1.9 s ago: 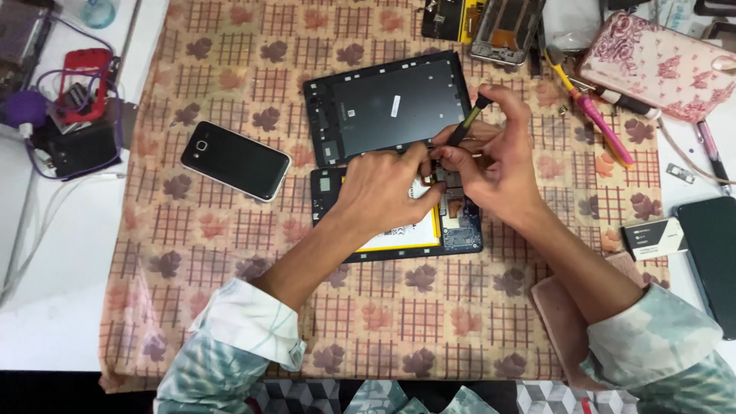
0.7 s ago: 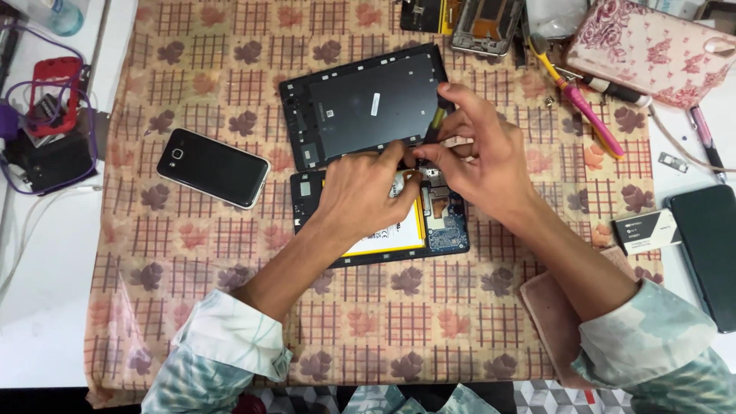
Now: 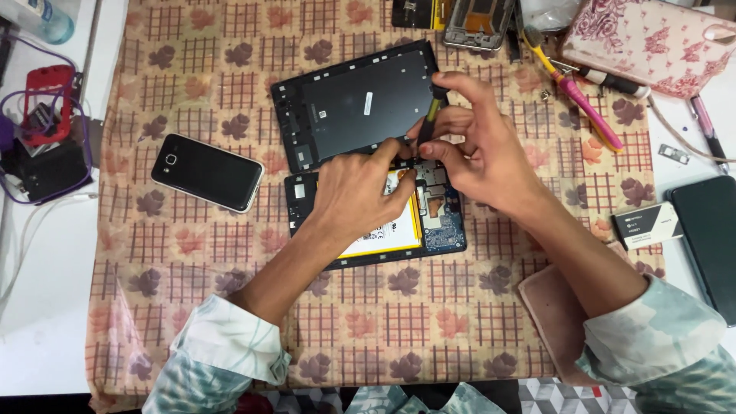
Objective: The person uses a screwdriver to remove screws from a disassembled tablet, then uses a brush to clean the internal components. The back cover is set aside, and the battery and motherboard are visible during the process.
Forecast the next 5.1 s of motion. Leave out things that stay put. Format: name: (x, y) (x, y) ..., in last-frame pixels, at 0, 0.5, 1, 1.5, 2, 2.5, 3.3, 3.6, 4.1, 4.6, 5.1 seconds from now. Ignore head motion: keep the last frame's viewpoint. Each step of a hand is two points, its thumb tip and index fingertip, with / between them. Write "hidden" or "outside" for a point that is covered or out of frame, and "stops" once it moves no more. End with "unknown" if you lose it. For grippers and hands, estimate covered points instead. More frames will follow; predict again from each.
black and green screwdriver: (430, 117) (426, 121) (426, 122) (418, 128) (420, 125) (415, 131) (421, 125) (418, 127) (416, 131) (421, 127) (442, 108)
left hand: (411, 173)/(399, 157) (402, 165)/(399, 161) (409, 165)/(401, 163) (406, 168)/(398, 164) (406, 169)/(397, 167) (403, 168)/(400, 167) (403, 171)/(397, 168) (403, 170)/(398, 165) (404, 171)/(398, 166) (403, 171)/(397, 161) (411, 171)/(413, 164)
right hand: (427, 149)/(439, 84) (424, 151)/(436, 88) (420, 153)/(432, 86) (414, 160)/(426, 98) (408, 151)/(418, 86) (418, 155)/(413, 93) (412, 163)/(429, 93) (418, 159)/(421, 93) (409, 159)/(415, 93) (419, 154)/(419, 89) (432, 143)/(455, 70)

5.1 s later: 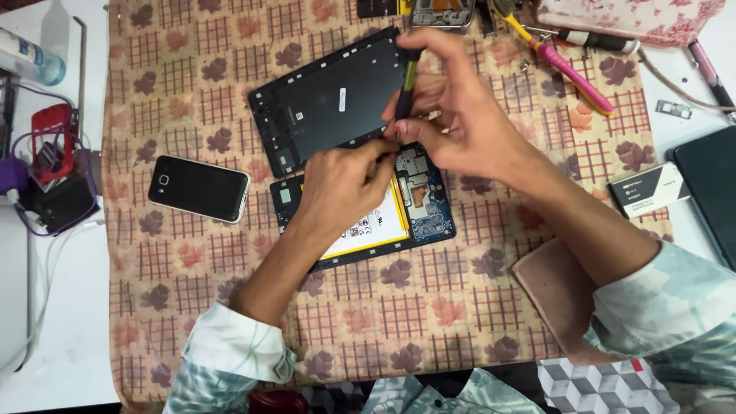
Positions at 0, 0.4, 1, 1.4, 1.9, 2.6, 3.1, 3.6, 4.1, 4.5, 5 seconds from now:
black and green screwdriver: (406, 90) (443, 58) (409, 92) (400, 102) (392, 113) (386, 119) (387, 114) (387, 113) (412, 87) (426, 70) (420, 84)
left hand: (390, 157)/(393, 149) (382, 162)/(380, 162) (390, 143)/(384, 142) (386, 146)/(382, 144) (381, 147)/(383, 141) (383, 148)/(382, 140) (384, 149)/(381, 141) (382, 149)/(384, 144) (393, 158)/(399, 145) (380, 161)/(382, 155) (366, 130)/(365, 130)
right hand: (404, 126)/(409, 48) (427, 98)/(462, 3) (405, 124)/(417, 32) (400, 135)/(404, 51) (394, 141)/(392, 69) (388, 146)/(384, 91) (390, 138)/(384, 76) (392, 146)/(384, 76) (412, 125)/(426, 46) (420, 114)/(451, 20) (414, 123)/(438, 26)

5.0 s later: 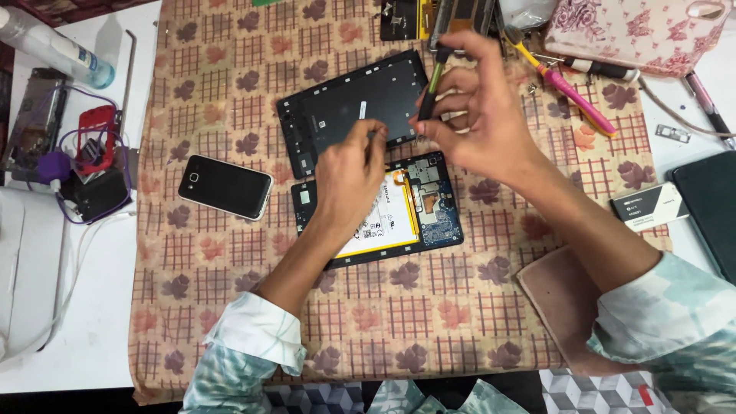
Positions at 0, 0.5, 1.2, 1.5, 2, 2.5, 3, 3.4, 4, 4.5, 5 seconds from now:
black and green screwdriver: (431, 91) (424, 110) (459, 100) (466, 96) (450, 113) (442, 120) (426, 141) (428, 137) (432, 135) stops
left hand: (381, 133)/(380, 134) (368, 141)/(374, 118) (383, 168)/(397, 155) (382, 172)/(394, 168) (382, 172)/(394, 169) (380, 168)/(393, 154) (379, 169)/(393, 154) (381, 170)/(394, 154) (380, 166)/(383, 122) (380, 164)/(373, 104) (409, 194)/(416, 179)
right hand: (425, 126)/(448, 40) (427, 139)/(442, 66) (444, 113)/(495, 60) (456, 110)/(502, 57) (446, 130)/(468, 76) (434, 138)/(456, 90) (423, 167)/(426, 113) (425, 167)/(424, 107) (430, 167)/(433, 103) (426, 165)/(426, 103) (429, 158)/(432, 97)

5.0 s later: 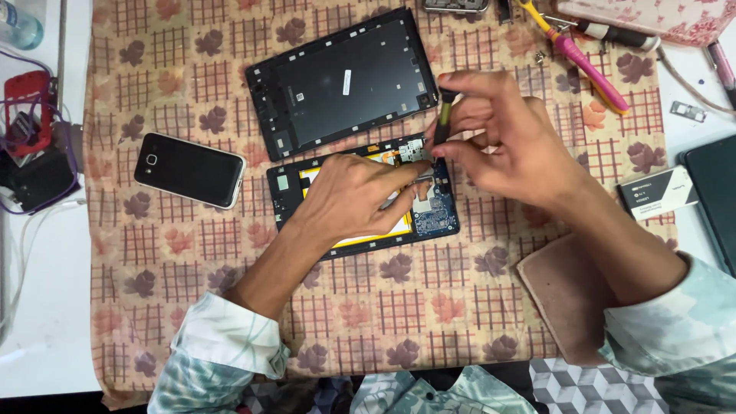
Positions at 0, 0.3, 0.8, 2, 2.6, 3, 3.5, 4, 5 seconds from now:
black and green screwdriver: (443, 120) (438, 126) (437, 126) (436, 131) (443, 122) (436, 131) (439, 126) (429, 134) (436, 122)
left hand: (412, 190)/(420, 173) (417, 189)/(418, 177) (413, 188)/(420, 173) (412, 185)/(416, 166) (412, 187)/(417, 162) (413, 189)/(410, 168) (419, 194)/(419, 178) (413, 186)/(409, 188) (406, 185)/(413, 171)
right hand: (439, 151)/(447, 77) (431, 160)/(437, 89) (439, 160)/(433, 91) (446, 152)/(432, 96) (443, 155)/(448, 83) (422, 167)/(427, 100) (426, 159)/(432, 86) (425, 168)/(427, 111) (436, 151)/(437, 83)

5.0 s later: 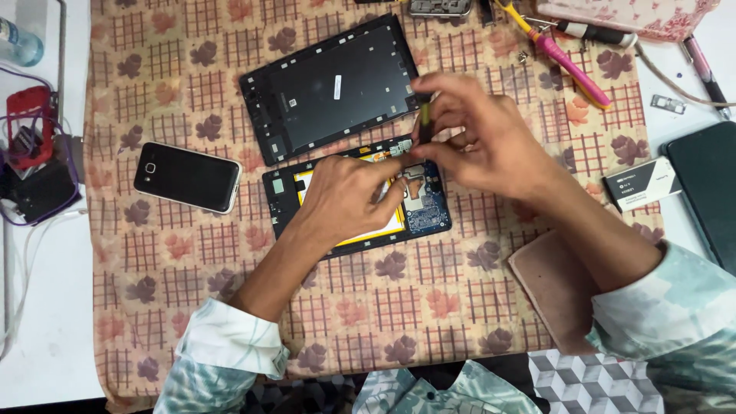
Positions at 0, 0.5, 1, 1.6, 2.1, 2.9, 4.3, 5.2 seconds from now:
black and green screwdriver: (424, 120) (414, 137) (412, 141) (398, 171) (393, 176) (398, 165) (385, 171) (407, 139)
left hand: (398, 183)/(405, 169) (376, 154)/(383, 135) (375, 155)/(382, 138) (376, 155)/(382, 143) (379, 155)/(381, 138) (392, 161)/(385, 141) (385, 170)/(386, 138) (385, 148)/(387, 139)
right hand: (426, 149)/(423, 81) (410, 172)/(418, 94) (408, 175)/(415, 102) (398, 197)/(401, 152) (400, 201)/(391, 159) (391, 198)/(394, 136) (384, 196)/(372, 149) (401, 189)/(413, 95)

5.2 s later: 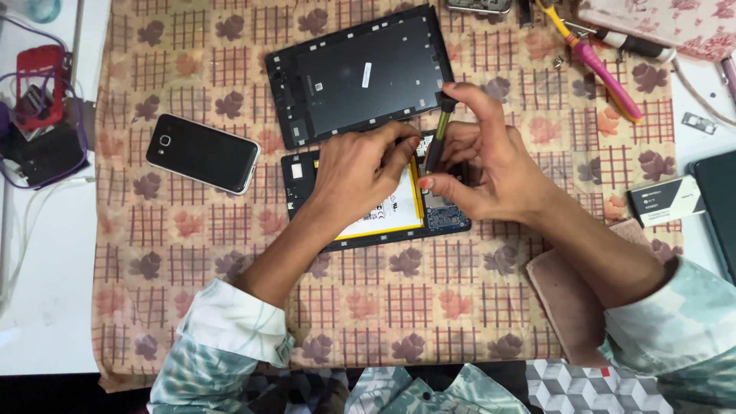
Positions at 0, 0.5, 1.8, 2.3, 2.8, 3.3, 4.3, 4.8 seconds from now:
black and green screwdriver: (438, 135) (439, 128) (446, 117) (504, 74) (507, 72) (476, 127) (454, 157) (428, 164)
opened tablet with exposed battery: (376, 193) (376, 193) (382, 190) (377, 186) (375, 177) (365, 171) stops
left hand: (412, 142)/(413, 134) (410, 136)/(405, 145) (458, 227)/(440, 150) (436, 239)/(426, 124) (437, 228)/(423, 113) (429, 212)/(412, 104) (424, 212)/(405, 102) (425, 213)/(407, 100)
right hand: (425, 185)/(450, 90) (430, 182)/(451, 78) (446, 179)/(460, 75) (490, 98)/(562, 28) (481, 96)/(555, 24) (459, 159)/(491, 87) (453, 182)/(465, 132) (431, 196)/(414, 140)

